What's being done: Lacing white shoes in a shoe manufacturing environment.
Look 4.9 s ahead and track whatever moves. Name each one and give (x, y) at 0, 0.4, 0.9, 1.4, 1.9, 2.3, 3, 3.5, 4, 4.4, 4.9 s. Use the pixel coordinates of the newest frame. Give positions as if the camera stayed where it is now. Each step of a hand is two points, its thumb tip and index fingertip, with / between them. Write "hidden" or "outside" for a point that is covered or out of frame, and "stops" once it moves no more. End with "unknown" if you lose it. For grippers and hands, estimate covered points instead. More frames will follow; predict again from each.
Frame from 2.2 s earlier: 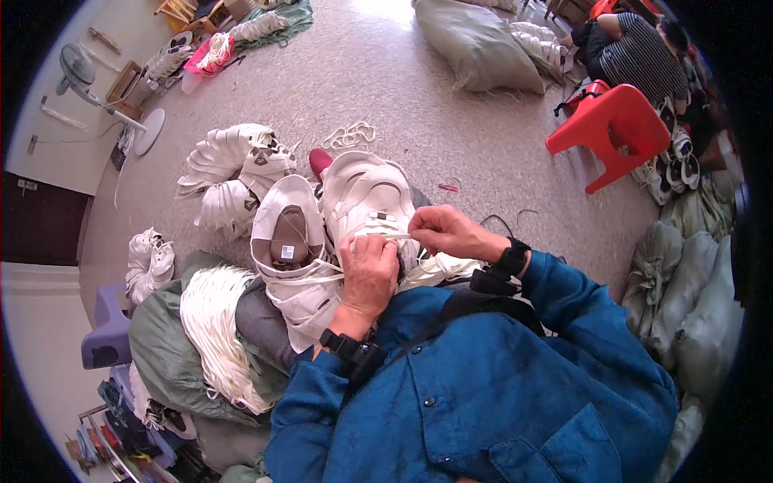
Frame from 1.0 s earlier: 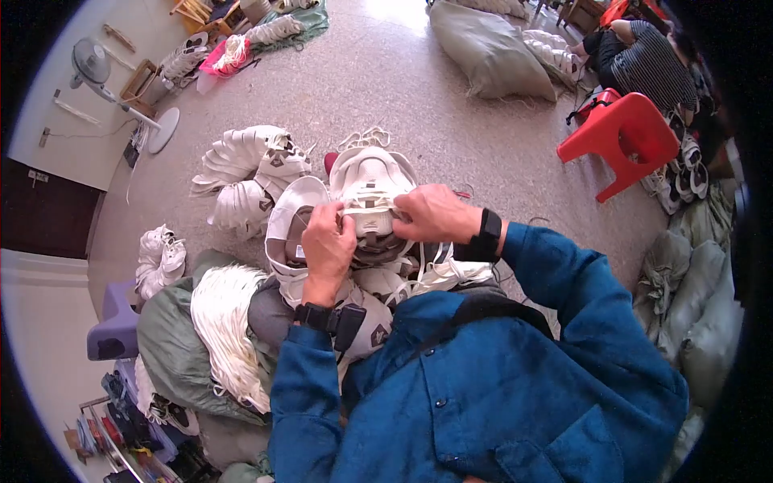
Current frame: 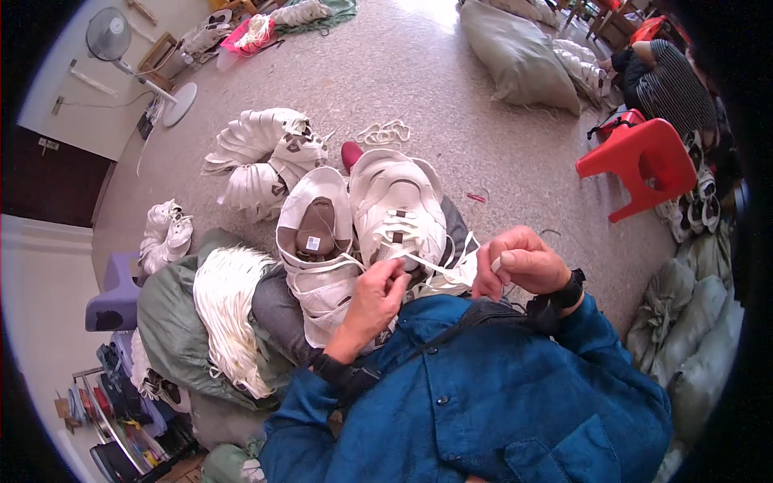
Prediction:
white shoelace: (413, 256) (427, 252) (429, 255) (408, 245) (410, 241) (411, 241) (402, 244) (402, 251) (406, 249) (404, 240) (403, 252)
left hand: (407, 276)/(404, 264) (421, 275)/(417, 260) (417, 274)/(416, 260) (417, 265)/(419, 255) (420, 261)/(420, 252) (421, 262)/(420, 249) (381, 270)/(380, 270) (382, 287)/(377, 280) (410, 274)/(403, 262) (411, 262)/(410, 255) (379, 290)/(376, 285)
right hand: (504, 255)/(507, 282) (539, 241)/(532, 262) (492, 264)/(481, 261) (439, 257)/(440, 253) (440, 248)/(441, 244) (439, 251)/(443, 246) (432, 259)/(438, 239) (435, 250)/(437, 243) (436, 266)/(437, 259) (426, 263)/(436, 254) (429, 258)/(433, 240)

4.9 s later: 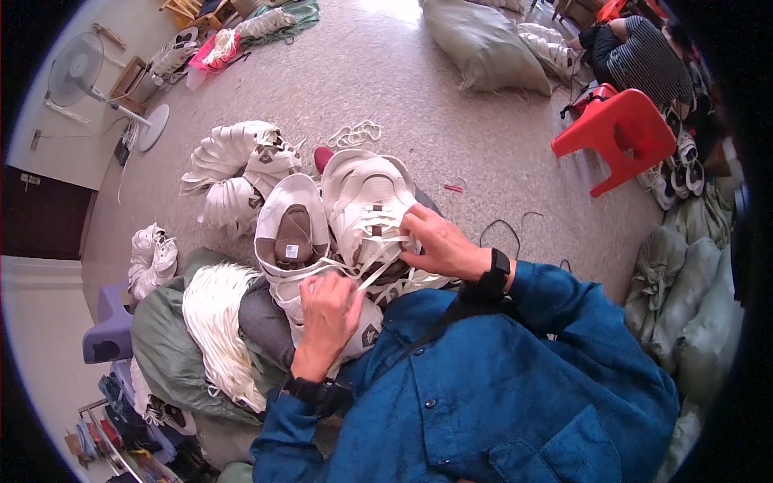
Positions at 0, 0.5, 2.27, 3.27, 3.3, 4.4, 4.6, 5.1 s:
white shoelace: (379, 250) (378, 236) (383, 227) (335, 237) (333, 237) (375, 239) (398, 247) (380, 247)
left hand: (360, 292)/(356, 287) (376, 263)/(376, 250) (336, 252)/(335, 252) (362, 258)/(356, 249) (363, 259)/(355, 249) (357, 253)/(352, 249) stops
right hand: (406, 253)/(408, 235) (406, 254)/(408, 230) (433, 187)/(418, 201) (321, 201)/(305, 198) (315, 205)/(300, 202) (435, 258)/(435, 254) (496, 266)/(497, 263) (416, 258)/(417, 242)

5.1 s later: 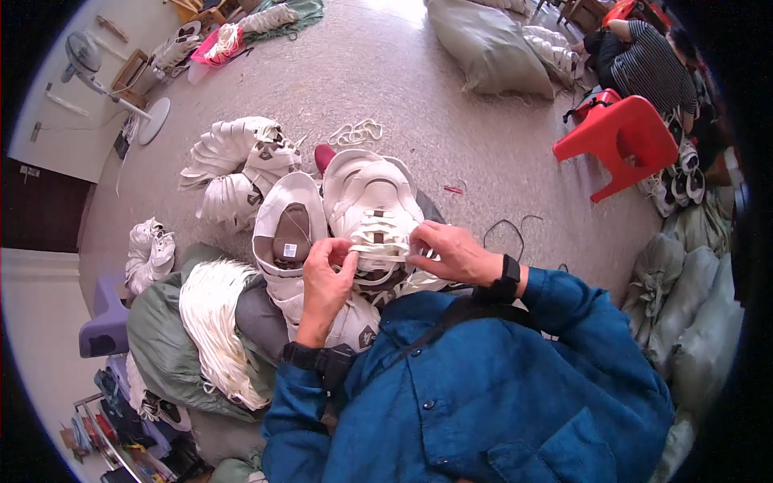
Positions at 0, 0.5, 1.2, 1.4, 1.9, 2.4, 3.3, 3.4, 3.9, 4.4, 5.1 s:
white shoe upper: (374, 213) (373, 211) (374, 213) (376, 212) (372, 217) (372, 216) (364, 228) (353, 205) (306, 204) (293, 207) (286, 215)
white shoelace: (379, 248) (377, 244) (377, 245) (378, 247) (377, 244) (378, 242) (344, 255) (331, 229) hidden hidden hidden
stack of laced white shoe uppers: (294, 279) (294, 279) (294, 279) (294, 279) (294, 279) (294, 279) (311, 290) (312, 295) (321, 304) (302, 315) (316, 318)
left hand: (354, 254)/(349, 245) (350, 245)/(348, 236) (347, 240)/(344, 236) (346, 246)/(343, 242) (356, 261)/(345, 249) (359, 260)/(347, 249) (331, 265)/(321, 267) (331, 268)/(321, 268) (335, 275)/(325, 267) (337, 275)/(329, 259) (306, 274)/(303, 259)
right hand: (415, 260)/(417, 244) (405, 263)/(413, 242) (407, 265)/(412, 245) (410, 264)/(413, 247) (413, 254)/(412, 244) (405, 248)/(415, 250) (393, 227)/(386, 231) (373, 190)/(364, 194) (306, 246)/(312, 235) (288, 227)/(296, 228) (427, 219)/(408, 220)

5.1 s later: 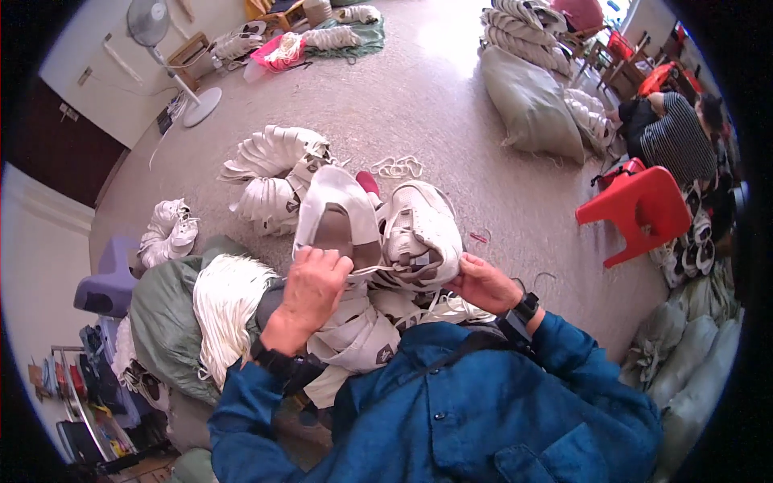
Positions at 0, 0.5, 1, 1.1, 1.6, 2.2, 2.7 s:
white shoe upper: (422, 235) (417, 242) (417, 241) (416, 248) (414, 240) (414, 249) (414, 249)
stack of laced white shoe uppers: (347, 326) (353, 324) (350, 318) (351, 326) (353, 323) (361, 327) (338, 311)
left hand: (342, 285)/(344, 270) (355, 277)/(353, 263) (380, 270)/(375, 247) (381, 278)/(376, 253) (394, 252)/(383, 231) (392, 269)/(367, 265) (391, 274)/(370, 284)
right hand: (462, 257)/(444, 254) (461, 261)/(453, 263) (438, 286)/(443, 251) (442, 298)/(447, 274) (432, 266)/(442, 266) (480, 281)/(486, 277) (512, 368)/(511, 375)

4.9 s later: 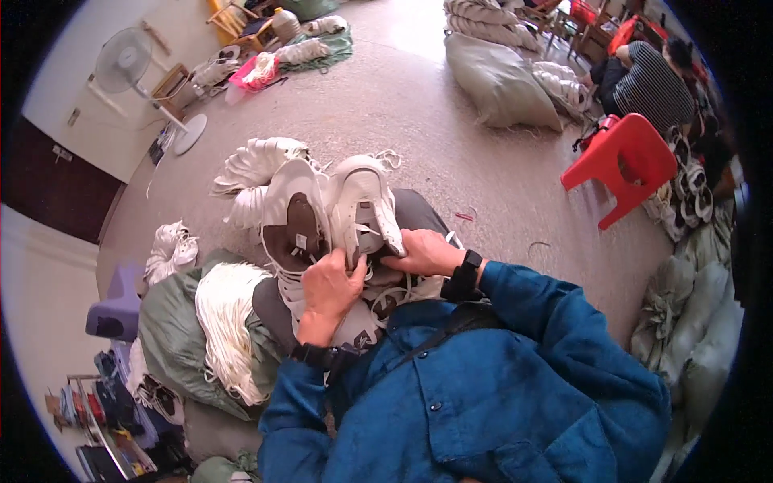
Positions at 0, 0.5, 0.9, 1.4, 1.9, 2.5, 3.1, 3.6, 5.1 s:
white shoelace: hidden hidden hidden hidden hidden (409, 269) (399, 288) (437, 244) (384, 230)
stack of laced white shoe uppers: (324, 312) (312, 279) stops
left hand: (364, 258)/(344, 265) (363, 228)/(360, 215) (362, 223)/(353, 231) (326, 169)/(322, 172) (344, 236)/(332, 209) (351, 245)/(339, 220) (381, 296)/(386, 284) (348, 308)/(340, 314) (389, 227)/(382, 216)
right hand: (386, 263)/(405, 247) (387, 265)/(407, 248) (395, 252)/(399, 214) (406, 264)/(398, 225) (399, 256)/(397, 228) (413, 286)/(419, 282) (412, 280)/(424, 294) (526, 158)/(529, 180) (385, 211)/(384, 206)

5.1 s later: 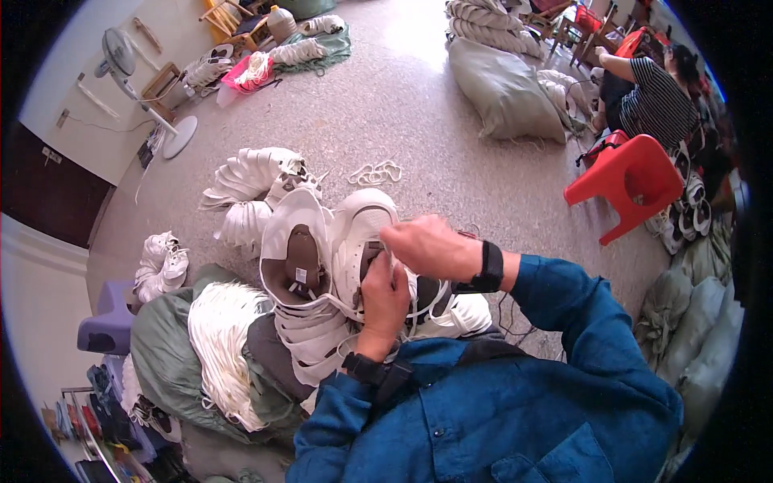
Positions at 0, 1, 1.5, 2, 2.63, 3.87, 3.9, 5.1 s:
white shoelace: (394, 268) (406, 274) (342, 250) (431, 262) (455, 259) (387, 269) (387, 268) (382, 258)
left hand: (399, 264)/(391, 251) (380, 260)/(377, 262) (237, 281)/(231, 293) (413, 321)/(425, 313) (403, 325)/(417, 324) (380, 272)/(379, 271) (381, 271)/(379, 270) (367, 263)/(374, 234)
right hand: (395, 247)/(394, 241) (396, 252)/(401, 247) (393, 249)/(395, 234) (464, 204)/(444, 197) (531, 171)/(514, 180) (400, 267)/(395, 261) (400, 266)/(395, 261) (394, 255)/(390, 250)

